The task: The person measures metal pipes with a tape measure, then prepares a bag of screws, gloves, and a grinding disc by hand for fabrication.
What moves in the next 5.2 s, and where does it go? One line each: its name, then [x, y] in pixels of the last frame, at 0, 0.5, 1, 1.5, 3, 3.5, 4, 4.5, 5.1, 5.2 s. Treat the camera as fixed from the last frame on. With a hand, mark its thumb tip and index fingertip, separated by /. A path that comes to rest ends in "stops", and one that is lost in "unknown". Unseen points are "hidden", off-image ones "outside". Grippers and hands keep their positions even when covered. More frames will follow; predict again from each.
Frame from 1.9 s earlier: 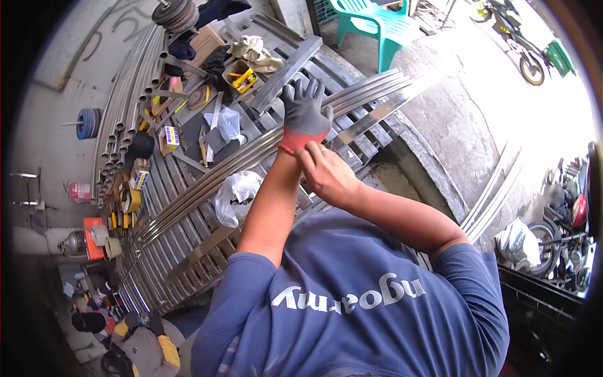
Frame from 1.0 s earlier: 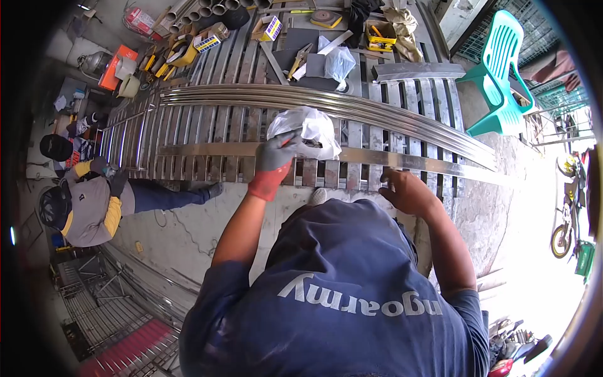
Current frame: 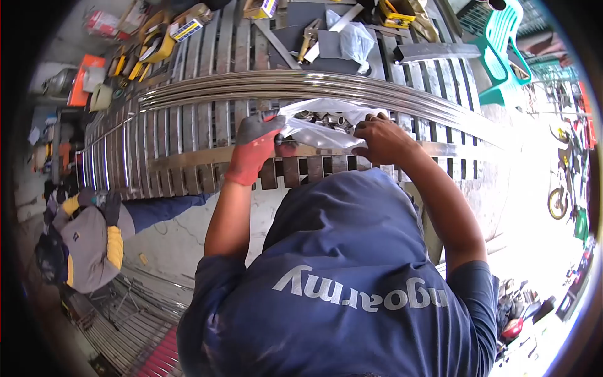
white plastic bag of metal fittings: [322, 123] [319, 127] [337, 111] [320, 124] [328, 118] stops
small yellow and blue cardboard box: [260, 8] [260, 8] [260, 8] [260, 8] hidden [264, 2] [287, 19] [234, 29] [225, 16] [224, 16]
left hand: [281, 123]/[290, 121] [284, 138]/[285, 137] [312, 133]/[322, 122] [299, 119]/[296, 115] [279, 93]/[268, 66] [264, 7]/[259, 5] [271, 41]/[270, 29] [228, 41]/[230, 42] [231, 19]/[224, 14] [235, 14]/[222, 1]
right hand: [355, 151]/[358, 139] [342, 133]/[327, 129] [322, 129]/[319, 128] [325, 120]/[329, 118] [394, 48]/[395, 57] [413, 100]/[412, 105] [400, 104]/[402, 106] [389, 120]/[390, 112] [427, 129]/[432, 124] [427, 120]/[431, 115]

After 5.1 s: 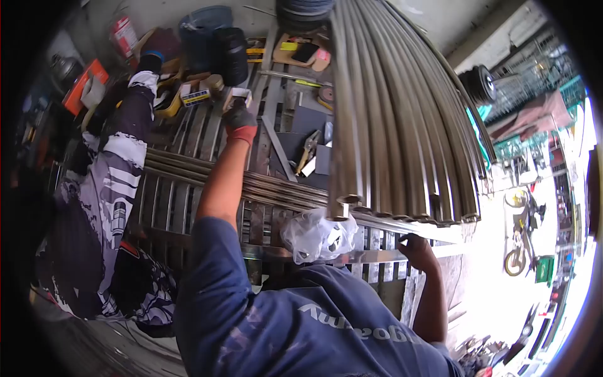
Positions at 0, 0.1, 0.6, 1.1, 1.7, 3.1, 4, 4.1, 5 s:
yellow open-top container: [385, 133] [385, 133] [385, 133] [382, 126] [394, 240] [372, 258] [356, 246] stops
orange pencil: hidden hidden [420, 144] [389, 123] [400, 249] [370, 261] [346, 246] stops
left hand: [246, 110]/[241, 101] [254, 109]/[248, 92] [222, 262]/[220, 245] [239, 320]/[230, 308] [290, 281]/[274, 261] [281, 289]/[275, 275] [308, 284]/[296, 268] [312, 286]/[301, 270] [305, 292]/[290, 274]
right hand: [397, 246]/[401, 241] [398, 240]/[402, 234] [409, 173]/[405, 193] [384, 131]/[381, 134] [411, 252]/[407, 250] [408, 271]/[399, 252] [415, 269]/[409, 250] stops

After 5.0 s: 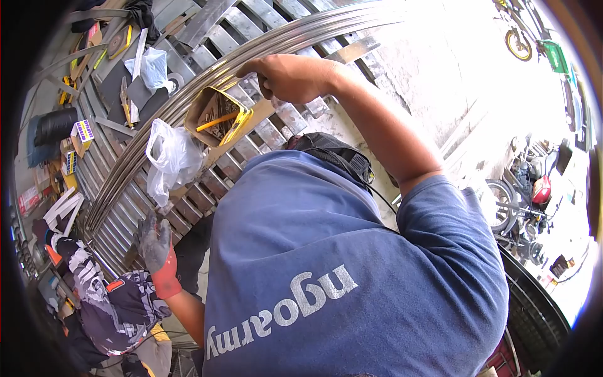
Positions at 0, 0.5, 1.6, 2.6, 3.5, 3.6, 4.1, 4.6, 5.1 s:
white plastic bag of metal fittings: [173, 159] [173, 159] [164, 168] [163, 156] [163, 163] [161, 165] [164, 172] [148, 183] [166, 161]
yellow open-top container: [218, 117] [218, 117] [218, 117] [218, 117] [209, 116] [205, 119] [181, 125] stops
small white paper: hidden hidden hidden hidden [203, 123] [201, 126] [177, 130] [177, 130] hidden
left hand: [164, 222]/[152, 214] [165, 223]/[159, 213] [144, 188]/[144, 188] [142, 190]/[143, 188] [149, 199]/[143, 185] [148, 202]/[136, 186] [140, 225]/[124, 205] [128, 241]/[111, 227] [118, 244]/[85, 204]
right hand: [272, 88]/[242, 72] [272, 91]/[244, 69] [195, 158]/[193, 152] [170, 152]/[176, 145] [210, 113]/[196, 100] [207, 105]/[195, 95] [185, 154]/[178, 154] [168, 177]/[142, 168] [203, 151]/[176, 119]

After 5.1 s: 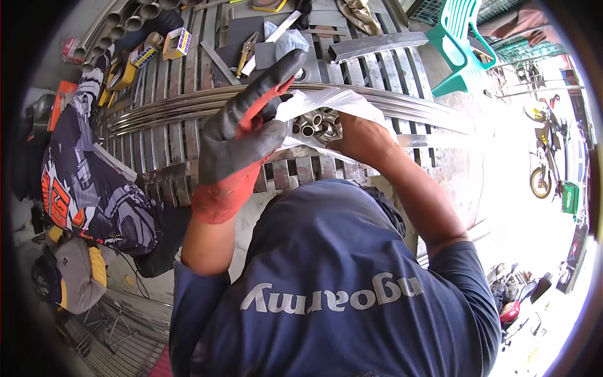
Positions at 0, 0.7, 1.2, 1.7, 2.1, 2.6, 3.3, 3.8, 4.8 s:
white plastic bag of metal fittings: [320, 123] [350, 120] [273, 111] [257, 134] [280, 118] [362, 83] [408, 56] [390, 60] [388, 56]
yellow open-top container: [327, 109] [327, 109] [327, 109] [334, 124] [357, 103] [416, 72] stops
orange pencil: hidden hidden hidden [318, 116] [346, 88] [414, 61] [436, 54] hidden hidden
small white paper: hidden hidden hidden [332, 123] [357, 103] [416, 72] stops
left hand: [275, 132]/[285, 66] [323, 106]/[333, 61] [193, 119]/[183, 77] [217, 152]/[216, 129] [219, 127]/[222, 101] [313, 37]/[301, 11] [386, 55]/[379, 42] [400, 68]/[387, 57] [387, 49]/[376, 41]
right hand: [330, 141]/[330, 102] [357, 127]/[352, 107] [306, 112]/[291, 96] [351, 126]/[359, 119] [378, 108]/[379, 120] [428, 81]/[426, 86] [414, 71]/[424, 59] [377, 80]/[373, 77] [378, 65]/[373, 62]

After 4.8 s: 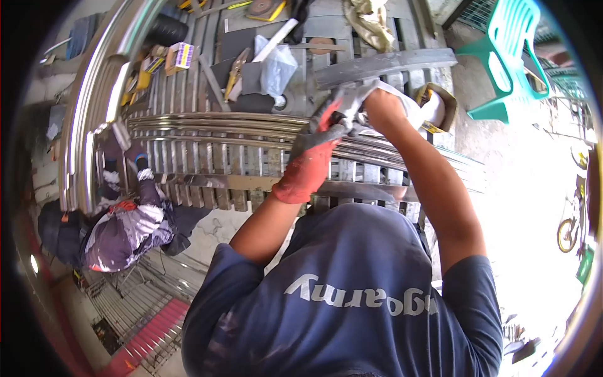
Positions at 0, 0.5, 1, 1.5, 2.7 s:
white plastic bag of metal fittings: [372, 107] [368, 108] [385, 110] [383, 113] [375, 103]
handful of short metal fittings: hidden [376, 128] [440, 117] [431, 109] [431, 109]
left hand: [338, 127]/[340, 100] [331, 124]/[328, 92] [328, 123]/[331, 93] [322, 121]/[322, 94] [317, 120]/[319, 90]
right hand: [371, 105]/[368, 99] [363, 124]/[362, 106] [432, 102]/[435, 93] [442, 96]/[443, 94] [399, 23]/[396, 29]

